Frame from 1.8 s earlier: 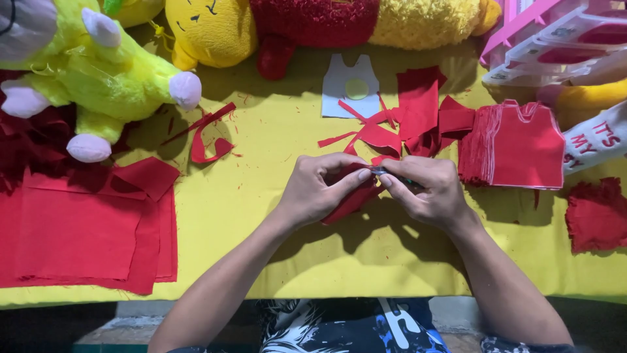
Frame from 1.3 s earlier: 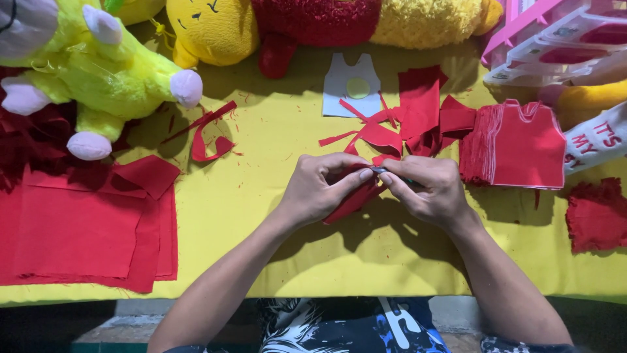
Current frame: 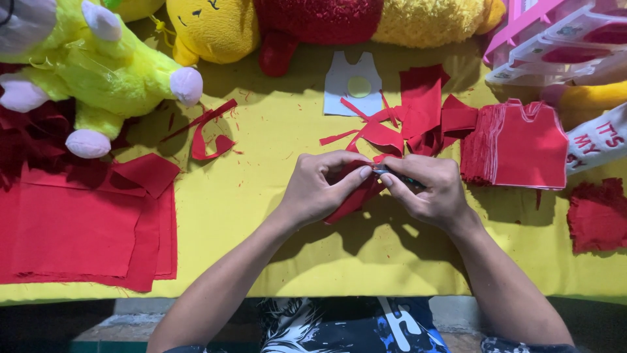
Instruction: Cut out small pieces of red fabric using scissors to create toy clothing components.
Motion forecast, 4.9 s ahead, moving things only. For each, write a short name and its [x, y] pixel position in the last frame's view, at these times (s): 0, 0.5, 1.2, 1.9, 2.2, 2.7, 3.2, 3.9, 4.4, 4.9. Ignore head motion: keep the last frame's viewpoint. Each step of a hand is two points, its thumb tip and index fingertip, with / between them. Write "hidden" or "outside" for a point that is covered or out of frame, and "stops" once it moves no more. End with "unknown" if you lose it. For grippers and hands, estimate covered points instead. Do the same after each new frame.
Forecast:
small black thread snips: [395, 176] [393, 175] [396, 174] [394, 177] [394, 177] [392, 177] [394, 176] [403, 173] [410, 170] [418, 161]
left hand: [368, 170]/[373, 162] [369, 168]/[376, 161] [369, 169]/[376, 160] [368, 171]/[375, 164] [365, 171]/[373, 162] [368, 173]/[375, 165] [368, 171]/[376, 164] [369, 171]/[374, 164] [364, 162]/[369, 153] [369, 173]/[364, 133]
right hand: [384, 175]/[378, 164] [382, 172]/[376, 164] [384, 170]/[377, 161] [383, 171]/[374, 164] [380, 175]/[377, 165] [382, 174]/[375, 167] [382, 174]/[376, 163] [388, 170]/[381, 159] [380, 182]/[373, 163] [383, 176]/[385, 149]

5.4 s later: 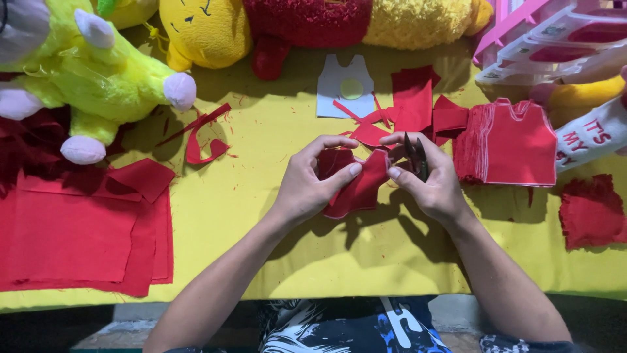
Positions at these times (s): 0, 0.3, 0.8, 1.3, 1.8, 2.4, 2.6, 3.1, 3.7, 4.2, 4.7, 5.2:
red fabric vest piece: [355, 184] [355, 184] [353, 185] [355, 182] [356, 179] [359, 186] [362, 181] [362, 179] [366, 178] [364, 185] [359, 186] [358, 191]
small black thread snips: [416, 158] [414, 158] [413, 159] [419, 159] [411, 163] [412, 165] [414, 168] [405, 163] [413, 164] [407, 169] [398, 171] [390, 173]
left hand: [359, 169]/[357, 142] [357, 168]/[356, 144] [363, 175]/[357, 146] [360, 175]/[356, 150] [360, 167]/[353, 146] [370, 170]/[370, 162] [367, 167]/[367, 155] [369, 161]/[365, 150] [352, 159]/[357, 146] [361, 167]/[364, 157] [358, 164]/[362, 153] [360, 165]/[365, 159]
right hand: [388, 171]/[384, 138] [387, 171]/[382, 138] [383, 170]/[378, 136] [394, 170]/[386, 136] [380, 174]/[376, 146] [378, 178]/[377, 142] [385, 170]/[379, 142] [409, 158]/[387, 147] [394, 170]/[394, 173] [384, 172]/[385, 174] [389, 176]/[380, 152] [379, 175]/[378, 155]

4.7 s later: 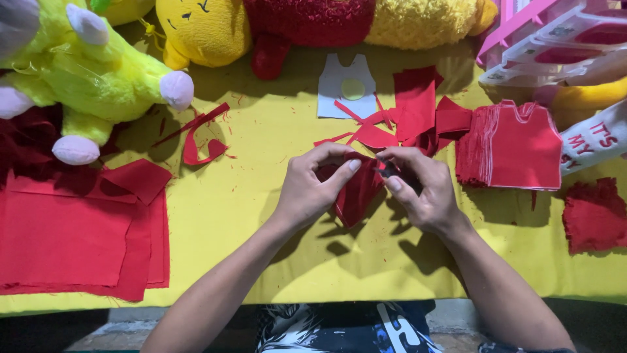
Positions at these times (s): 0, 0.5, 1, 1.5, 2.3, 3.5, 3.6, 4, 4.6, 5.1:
left hand: [356, 166]/[360, 155] [358, 168]/[363, 162] [363, 173]/[372, 165] [367, 174]/[374, 167] [368, 174]/[374, 167] [370, 174]/[372, 168] [369, 174]/[371, 168] [369, 174]/[373, 168] [369, 177]/[372, 169] [360, 161]/[359, 139]
right hand: [386, 179]/[378, 155] [377, 177]/[376, 158] [374, 176]/[373, 161] [373, 178]/[374, 161] [376, 177]/[376, 163] [377, 177]/[378, 163] [378, 179]/[379, 165] [379, 179]/[378, 167] [392, 172]/[389, 153] [382, 175]/[383, 170]

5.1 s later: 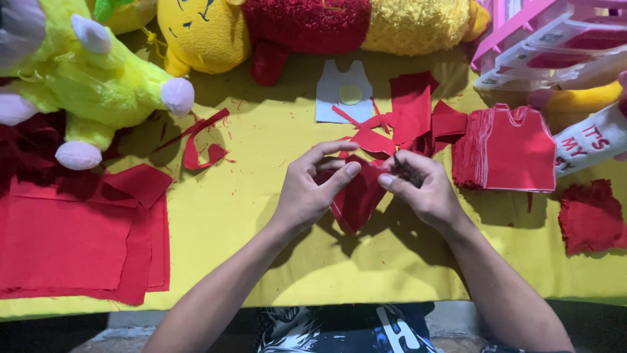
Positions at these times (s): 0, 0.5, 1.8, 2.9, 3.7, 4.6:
red fabric vest piece: [358, 193] [356, 179] [356, 194] [353, 191] [363, 165] [359, 183]
small black thread snips: [405, 172] [409, 164] [390, 180] [405, 180] [426, 157] [402, 176]
left hand: [358, 165]/[356, 143] [356, 171]/[348, 139] [362, 178]/[366, 175] [356, 170]/[358, 165] [351, 163]/[335, 115] [355, 170]/[356, 153]
right hand: [380, 179]/[381, 174] [384, 172]/[386, 171] [379, 174]/[372, 170] [377, 182]/[382, 181] [394, 159]/[400, 154] [369, 191]/[377, 187]

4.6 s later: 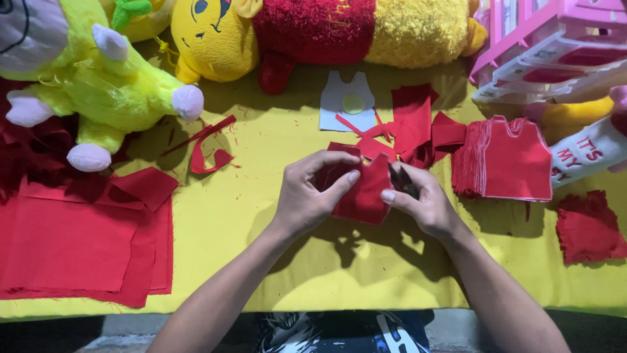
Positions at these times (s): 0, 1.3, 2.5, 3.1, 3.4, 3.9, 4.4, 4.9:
red fabric vest piece: [361, 186] [369, 201] [366, 195] [367, 195] [370, 207] [360, 191] [366, 184] [360, 165]
small black thread snips: [403, 180] [418, 183] [421, 176] [420, 179] [409, 185] [423, 176] [424, 171] [429, 168]
left hand: [357, 174]/[358, 157] [374, 205]/[382, 153] [367, 188]/[369, 145] [363, 186]/[362, 144] [377, 197]/[382, 155] [359, 179]/[348, 131] [369, 194]/[361, 138] [336, 155]/[330, 124]
right hand: [370, 195]/[378, 191] [386, 190]/[382, 188] [394, 178]/[387, 180] [390, 188]/[385, 187] [377, 192]/[377, 188] [394, 182]/[392, 179] [388, 175]/[390, 167] [398, 168]/[401, 161]

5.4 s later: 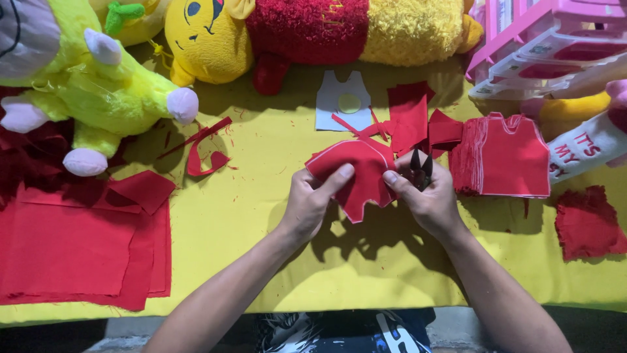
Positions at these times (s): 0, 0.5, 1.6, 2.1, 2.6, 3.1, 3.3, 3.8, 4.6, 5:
red fabric vest piece: [357, 176] [352, 170] [321, 153] [325, 156] [330, 158] stops
small black thread snips: [420, 170] [415, 173] [374, 180] [373, 182] [376, 184] stops
left hand: [352, 167]/[352, 160] [362, 182]/[359, 172] [349, 160]/[330, 148] [348, 165]/[328, 147] [352, 168]/[335, 148] [360, 172]/[339, 147] [361, 172]/[338, 147] [358, 170]/[339, 151] [365, 177]/[342, 152] [365, 176]/[342, 152]
right hand: [386, 175]/[389, 171] [382, 175]/[386, 172] [370, 186]/[357, 175] [375, 184]/[361, 182] [379, 180]/[363, 185] [381, 178]/[370, 190] [379, 177]/[368, 185] stops

